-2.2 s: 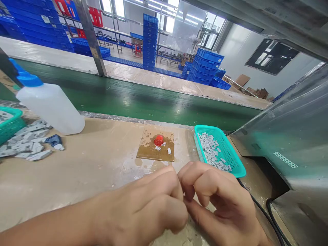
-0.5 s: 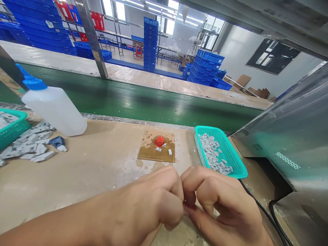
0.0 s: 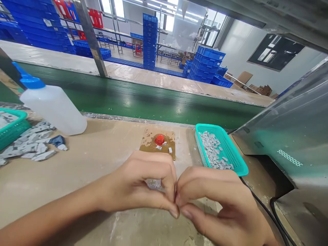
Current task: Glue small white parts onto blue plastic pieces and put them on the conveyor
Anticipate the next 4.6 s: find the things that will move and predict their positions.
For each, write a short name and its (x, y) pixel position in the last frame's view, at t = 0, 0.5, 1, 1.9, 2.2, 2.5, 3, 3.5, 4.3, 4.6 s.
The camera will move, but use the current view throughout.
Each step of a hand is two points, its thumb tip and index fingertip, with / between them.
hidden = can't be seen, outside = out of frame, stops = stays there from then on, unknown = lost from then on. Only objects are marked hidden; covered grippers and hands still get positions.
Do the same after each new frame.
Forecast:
left hand: (177, 216)/(170, 210) (180, 215)/(158, 191) (184, 214)/(163, 176) (178, 203)/(156, 184) (180, 202)/(157, 184) (179, 202)/(158, 182) (178, 214)/(164, 173) (178, 199)/(162, 178) (171, 191)/(153, 188) (164, 195)/(167, 208)
right hand: (183, 202)/(178, 220) (182, 201)/(175, 223) (181, 199)/(177, 224) (185, 198)/(178, 216) (183, 196)/(182, 217) (180, 195)/(177, 214) (177, 198)/(176, 221) (177, 193)/(178, 211) (178, 187)/(195, 203) (183, 193)/(174, 209)

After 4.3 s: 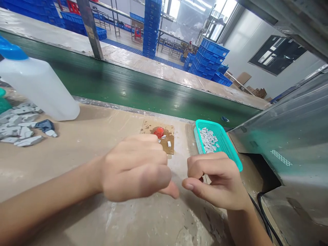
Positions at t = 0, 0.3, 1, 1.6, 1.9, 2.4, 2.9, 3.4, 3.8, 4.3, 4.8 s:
blue plastic piece with white tip: (225, 119) (225, 119) (225, 119) (225, 119) (225, 119) (225, 119) (194, 116) (186, 122) (147, 128) (134, 110) (127, 111)
small white plastic part: hidden hidden hidden hidden hidden hidden hidden (201, 126) (166, 135) (163, 129) (161, 130)
left hand: (176, 185)/(156, 181) (171, 189)/(172, 201) (181, 181)/(166, 181) (179, 179)/(179, 191) (174, 171)/(174, 182) (184, 131)/(173, 142) (197, 116)/(195, 112) (192, 114)/(193, 117) (171, 137)/(165, 138) (141, 113)/(142, 104) (140, 109)/(139, 108)
right hand: (184, 181)/(201, 197) (190, 187)/(181, 203) (184, 184)/(183, 206) (182, 174)/(193, 182) (186, 183)/(188, 190) (218, 143)/(210, 142) (216, 138)/(214, 136) (203, 128)/(201, 126) (176, 138)/(161, 138) (167, 130)/(162, 132) (166, 131)/(161, 135)

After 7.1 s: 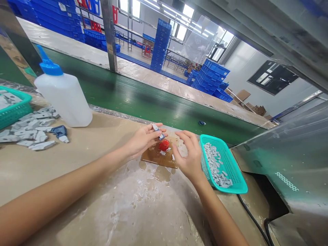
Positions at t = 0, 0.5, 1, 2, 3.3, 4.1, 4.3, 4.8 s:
blue plastic piece with white tip: (158, 132) (150, 126) (153, 121) (158, 105) (151, 138) (90, 126) stops
blue plastic piece with white tip: (202, 123) (202, 123) (202, 123) (202, 123) (202, 123) (163, 111) (154, 109) (145, 142)
small white plastic part: (161, 137) (154, 132) (156, 125) (159, 109) hidden hidden hidden hidden
small white plastic part: hidden hidden hidden hidden hidden hidden (207, 143) (160, 150)
left hand: (162, 132)/(162, 125) (157, 129)/(154, 122) (156, 121)/(154, 114) (164, 108)/(163, 104) (149, 136)/(154, 136) (152, 111)/(155, 113) (151, 113)/(154, 118) (167, 156)/(162, 154)
right hand: (175, 144)/(172, 134) (173, 141)/(168, 140) (180, 129)/(174, 127) (208, 155)/(202, 152) (210, 156)/(204, 154) (214, 148)/(207, 147) (207, 143)/(205, 142) (166, 153)/(160, 155)

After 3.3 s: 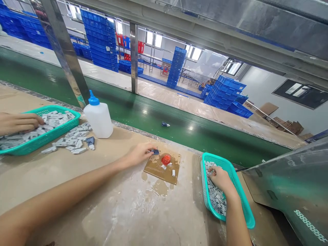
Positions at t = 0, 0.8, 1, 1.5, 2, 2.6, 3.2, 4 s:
blue plastic piece with white tip: (155, 152) (110, 138) stops
blue plastic piece with white tip: (166, 124) (161, 132) (160, 134) (156, 159) (153, 152) (154, 148) (159, 155) (160, 155)
small white plastic part: hidden hidden (208, 162) (156, 165) (169, 160) (169, 158) (169, 155) (161, 159)
left hand: (153, 150)/(158, 150) (159, 126)/(162, 128) (156, 130)/(159, 134) (162, 170)/(158, 168) (161, 158)/(158, 159) (157, 156)/(158, 152) (159, 162)/(159, 157) (160, 162)/(161, 157)
right hand: (213, 176)/(207, 173) (217, 169)/(211, 167) (208, 162)/(206, 160) (160, 167)/(155, 168) (172, 162)/(167, 163) (172, 161)/(167, 160) (172, 158)/(168, 158) (164, 163)/(159, 163)

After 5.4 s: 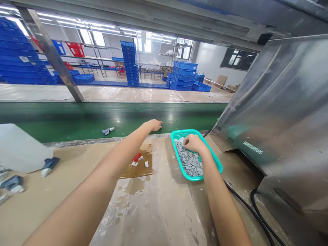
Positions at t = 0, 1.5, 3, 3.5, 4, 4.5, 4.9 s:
blue plastic piece with white tip: (160, 126) (126, 140) (110, 143) (108, 150) (104, 150) (93, 129) (102, 127)
small white plastic part: hidden hidden (135, 140) (133, 146) (131, 146) hidden hidden
left hand: (161, 128)/(161, 124) (128, 150)/(125, 144) (124, 146)/(126, 139) (129, 152)/(130, 145) (131, 150)/(134, 142) (112, 133)/(113, 123) (157, 124)/(155, 120)
right hand: (188, 147)/(183, 149) (131, 151)/(130, 150) (138, 145)/(137, 144) (137, 149)/(133, 148) (134, 153)/(130, 152) (189, 144)/(184, 139) (186, 159)/(182, 153)

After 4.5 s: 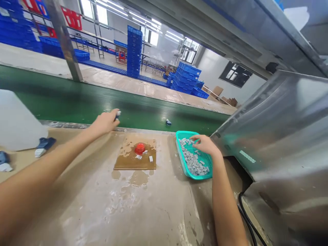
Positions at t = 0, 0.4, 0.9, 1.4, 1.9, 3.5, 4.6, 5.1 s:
blue plastic piece with white tip: (117, 115) (127, 114) (127, 114) (127, 114) (127, 114) (127, 114) hidden hidden
blue plastic piece with white tip: (168, 122) (168, 122) (159, 119) (145, 131) (126, 128) (136, 134) (126, 115) (111, 120)
small white plastic part: hidden hidden (181, 135) (152, 132) (144, 142) (145, 134) hidden hidden
left hand: (119, 122)/(121, 111) (163, 121)/(161, 117) (157, 122)/(160, 121) (155, 136)/(148, 135) (138, 122)/(134, 129) (140, 137)/(139, 131) (136, 121)/(134, 116) (177, 127)/(175, 124)
right hand: (194, 145)/(189, 139) (188, 158)/(186, 152) (181, 135)/(181, 136) (154, 139)/(149, 143) (147, 143)/(142, 146) (147, 137)/(146, 135) (192, 154)/(193, 147) (184, 144)/(184, 144)

